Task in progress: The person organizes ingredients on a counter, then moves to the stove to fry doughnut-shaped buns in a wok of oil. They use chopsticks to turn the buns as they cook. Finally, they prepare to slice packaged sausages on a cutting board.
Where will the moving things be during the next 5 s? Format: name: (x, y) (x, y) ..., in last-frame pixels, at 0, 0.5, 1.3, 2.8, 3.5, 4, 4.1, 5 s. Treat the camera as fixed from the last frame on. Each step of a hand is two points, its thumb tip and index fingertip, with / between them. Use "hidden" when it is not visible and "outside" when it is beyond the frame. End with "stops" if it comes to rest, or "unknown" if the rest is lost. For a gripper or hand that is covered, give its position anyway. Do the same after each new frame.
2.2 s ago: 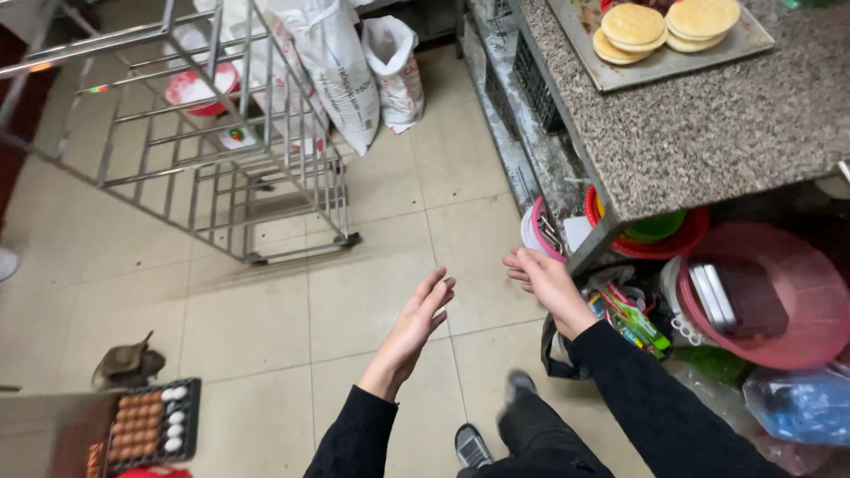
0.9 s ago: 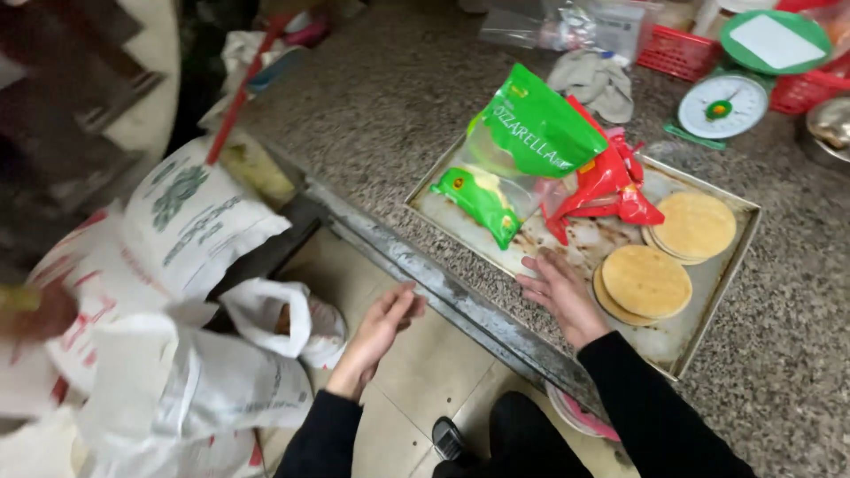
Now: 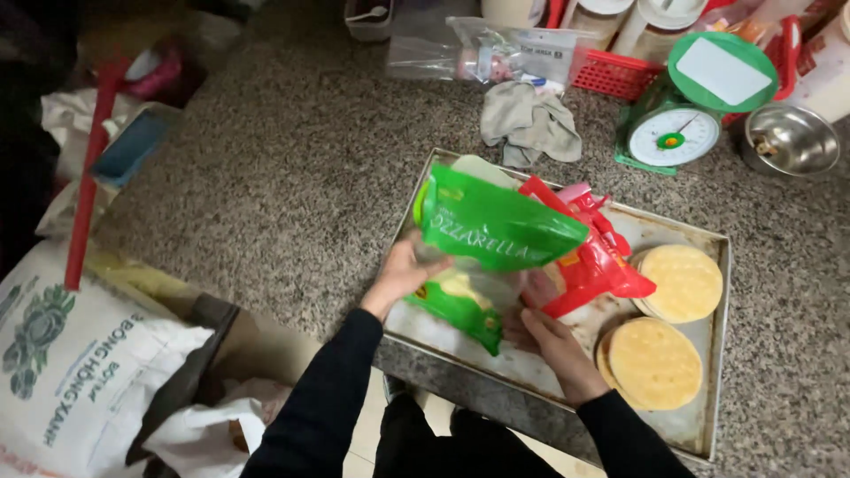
green mozzarella bag: (481, 252) (335, 184) (201, 210) stops
green colander of corn: hidden (471, 227) (446, 232) (303, 219) stops
meat container with pale green lid: (481, 170) (481, 170) (438, 202) (266, 171) (315, 163) (318, 171) (319, 174) (582, 274)
left hand: (451, 265)/(433, 249) (299, 210)/(313, 226) (185, 251)/(167, 259) (245, 176)/(257, 183) (276, 183)/(280, 167) (289, 198)/(294, 194) (300, 207)/(304, 205) (381, 289)/(388, 287)
right hand: (499, 305)/(507, 306) (485, 293)/(484, 298) (459, 256)/(467, 264) (316, 160)/(333, 172) (354, 177)/(331, 177) (355, 183)/(336, 185) (353, 180)/(332, 183) (645, 307)/(603, 274)

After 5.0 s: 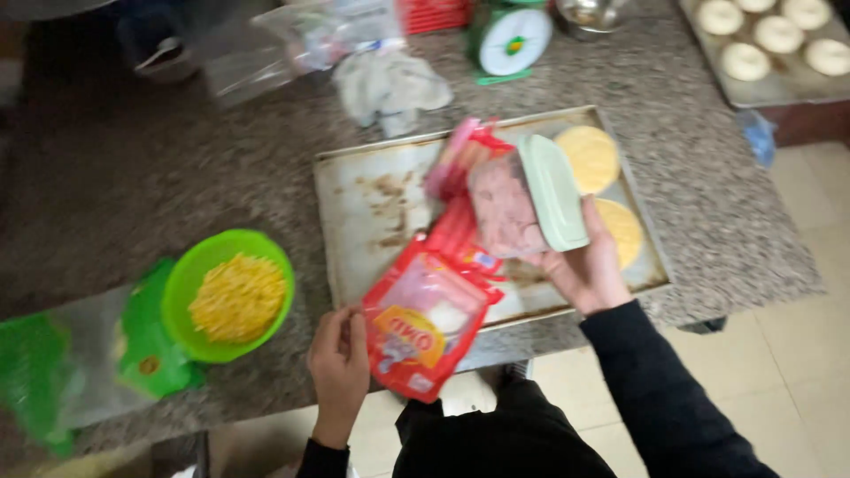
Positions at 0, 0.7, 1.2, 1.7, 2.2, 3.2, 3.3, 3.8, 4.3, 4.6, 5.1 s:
meat container with pale green lid: (527, 199) (715, 230) (728, 228) stops
large red QMD sausage pack: (422, 319) (422, 319) (406, 321) (397, 306) (406, 245) (396, 301) (396, 301) (402, 260) outside outside outside
small red sausage pack: (462, 232) (462, 232) (462, 232) (473, 235) (466, 248) (432, 238) (431, 240) (454, 194) outside outside outside
pink-topped red sausage pack: (465, 157) (465, 157) (465, 157) (465, 157) (465, 157) (452, 202) (453, 203) (602, 141) outside outside outside
left hand: (356, 320)/(361, 313) (526, 293)/(506, 266) (393, 345)/(335, 356) (371, 304)/(333, 277) (466, 266)/(455, 217) (412, 257)/(405, 268) (408, 258)/(404, 274) (435, 207)/(432, 232) outside outside outside
right hand: (587, 197)/(537, 188) (762, 221)/(742, 223) (775, 178)/(768, 172) (491, 212)/(506, 193) (467, 257)/(476, 253) (469, 180)/(482, 191) (473, 177)/(480, 192) (638, 139)/(622, 146) outside outside outside

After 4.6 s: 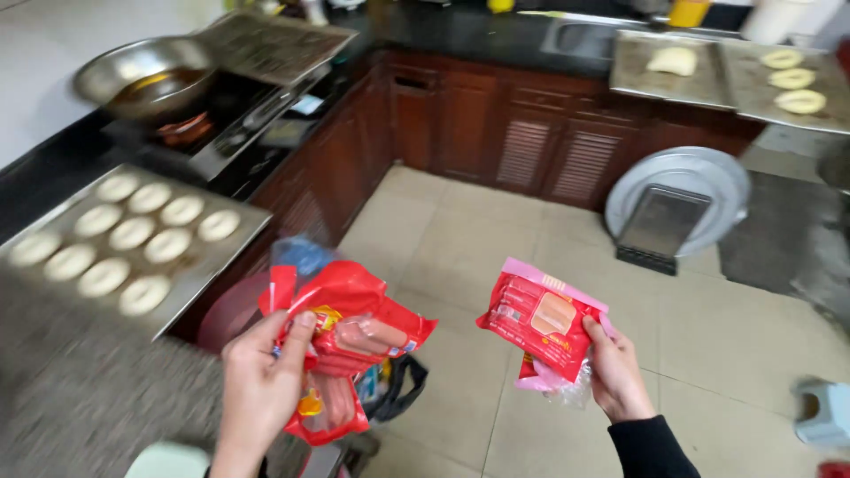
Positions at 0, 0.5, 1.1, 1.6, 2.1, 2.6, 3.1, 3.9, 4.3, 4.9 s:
large red QMD sausage pack: (316, 392) (419, 170) (451, 76) (413, 45) outside outside outside hidden hidden hidden
small red sausage pack: (361, 319) (451, 153) (466, 64) (423, 41) outside outside outside hidden hidden hidden
pink-topped red sausage pack: (545, 319) (579, 188) (550, 98) (487, 33) (465, 23) (437, 19) outside hidden hidden hidden
left hand: (309, 317)/(304, 350) (426, 154)/(423, 168) (446, 69)/(443, 84) (409, 46)/(407, 58) outside outside outside (382, 28)/(362, 38) (406, 61)/(388, 76) (411, 192)/(403, 227)
right hand: (585, 318)/(575, 320) (612, 194)/(603, 198) (571, 105)/(567, 109) (504, 45)/(500, 48) (479, 35)/(479, 44) (440, 31)/(442, 37) (458, 3)/(458, 2) (388, 13)/(363, 20) (384, 119)/(379, 146) (396, 223)/(419, 249)

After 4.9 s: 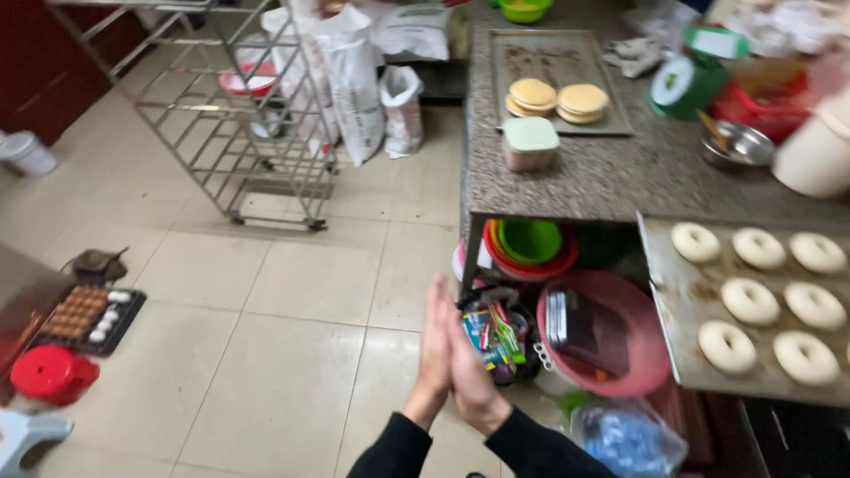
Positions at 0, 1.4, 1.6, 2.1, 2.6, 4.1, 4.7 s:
yellow-handled scraper: hidden hidden hidden hidden (488, 49) (480, 57) (467, 39)
left hand: (445, 309)/(442, 280) (376, 51)/(383, 64) (377, 53)/(388, 62) (405, 46)/(412, 55) (458, 59)/(458, 66) (473, 68)/(471, 71) (457, 56)/(462, 50)
right hand: (460, 309)/(423, 295) (390, 51)/(394, 57) (418, 50)/(427, 55) (462, 28)/(481, 23) stops

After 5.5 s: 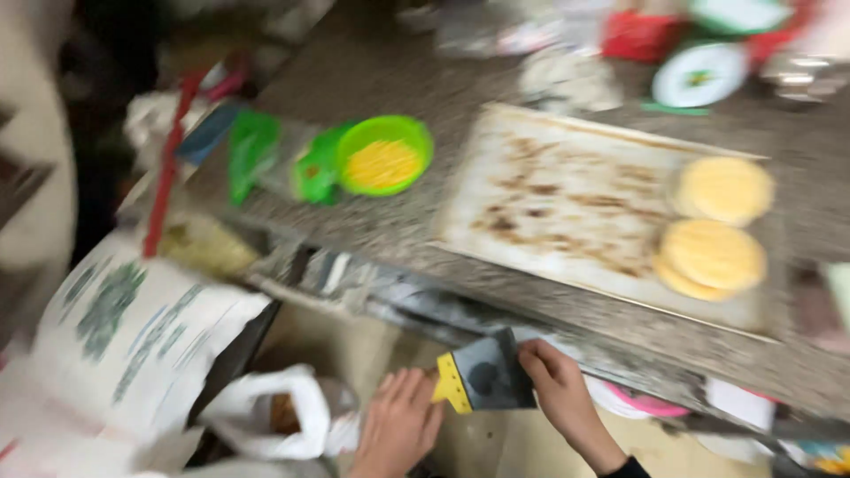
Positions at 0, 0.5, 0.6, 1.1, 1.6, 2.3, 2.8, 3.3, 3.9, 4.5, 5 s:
yellow-handled scraper: (471, 376) outside outside outside outside outside outside stops
left hand: (441, 401)/(434, 383) outside outside outside outside outside outside outside unknown
right hand: (521, 353)/(513, 363) outside outside outside outside outside outside outside unknown

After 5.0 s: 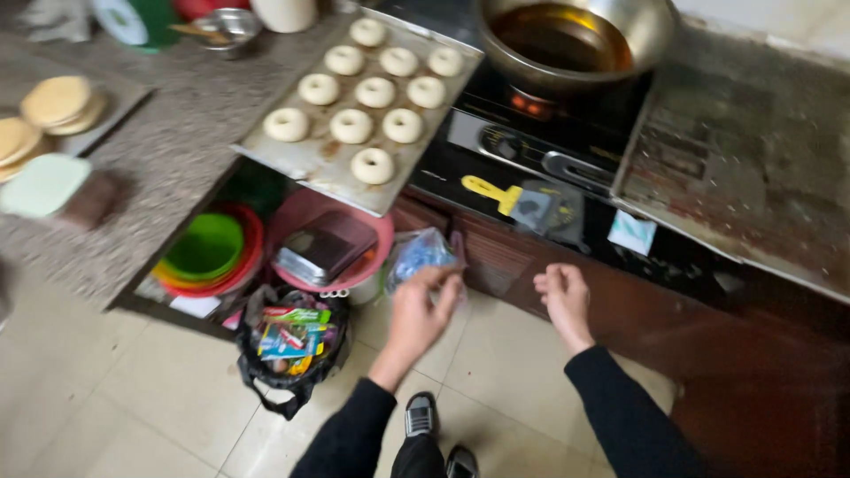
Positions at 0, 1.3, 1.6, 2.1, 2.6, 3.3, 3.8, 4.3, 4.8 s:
left hand: (458, 279)/(461, 269) (509, 145)/(488, 161) (515, 138)/(493, 145) stops
right hand: (553, 267)/(550, 269) (596, 228)/(591, 248) stops

